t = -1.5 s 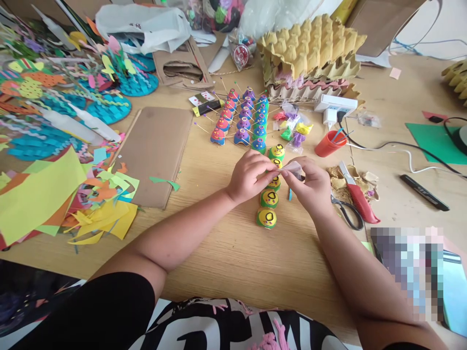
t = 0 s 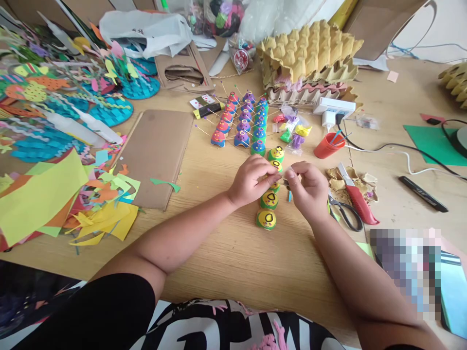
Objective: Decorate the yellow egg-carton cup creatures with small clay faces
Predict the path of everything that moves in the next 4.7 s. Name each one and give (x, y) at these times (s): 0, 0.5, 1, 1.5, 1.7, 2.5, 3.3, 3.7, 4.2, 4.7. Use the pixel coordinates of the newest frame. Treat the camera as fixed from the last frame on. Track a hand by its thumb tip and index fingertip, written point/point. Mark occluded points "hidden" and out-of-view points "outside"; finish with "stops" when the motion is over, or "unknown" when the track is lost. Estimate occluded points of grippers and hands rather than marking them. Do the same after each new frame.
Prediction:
small clear bag of black clay: (285, 178) (284, 180) (284, 183) (286, 180) (301, 167) hidden hidden hidden hidden (289, 109)
small bag of red clay: (279, 119) (279, 119) (279, 119) (279, 119) (279, 119) (279, 119) (279, 119) (282, 118) (288, 113) (319, 88)
left hand: (282, 177)/(275, 178) (282, 178)/(276, 179) (282, 181)/(274, 184) (272, 173)/(274, 172) (266, 165)/(267, 168) (268, 164)/(264, 171) (265, 162)/(263, 170) stops
right hand: (287, 171)/(287, 178) (282, 178)/(283, 183) (284, 180)/(283, 186) (291, 168)/(285, 175) (305, 157)/(300, 161) (294, 133)/(297, 135) (279, 120)/(278, 110) (285, 120)/(283, 119) (296, 112)/(291, 110) (325, 97)/(320, 91)

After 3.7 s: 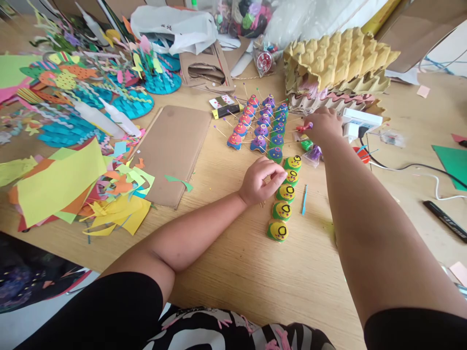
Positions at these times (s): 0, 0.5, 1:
small bag of red clay: (304, 127) (312, 122) (352, 100)
right hand: (305, 129)/(303, 128) (318, 121)/(313, 119) (355, 109)/(349, 103)

